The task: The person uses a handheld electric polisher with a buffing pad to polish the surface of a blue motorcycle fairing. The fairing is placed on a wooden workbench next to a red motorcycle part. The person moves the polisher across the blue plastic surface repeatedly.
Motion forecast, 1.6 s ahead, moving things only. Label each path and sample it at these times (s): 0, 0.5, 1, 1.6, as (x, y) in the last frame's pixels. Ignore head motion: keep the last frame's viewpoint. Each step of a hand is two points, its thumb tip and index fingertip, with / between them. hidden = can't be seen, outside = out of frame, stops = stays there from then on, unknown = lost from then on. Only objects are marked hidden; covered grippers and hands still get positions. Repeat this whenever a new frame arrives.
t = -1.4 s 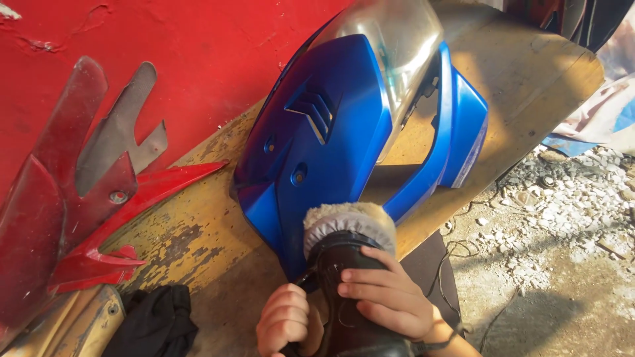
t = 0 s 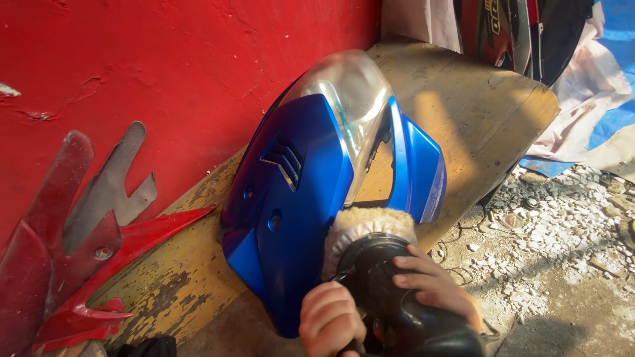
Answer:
black electric polisher with buffing pad: (389, 286) (417, 281) (440, 263) (486, 232)
left hand: (355, 347)/(351, 328) (379, 298)/(365, 295) (424, 279)/(403, 278) (493, 244)/(467, 241)
right hand: (410, 315)/(414, 294) (428, 283)/(443, 264) (467, 267)/(475, 248) (490, 236)/(530, 225)

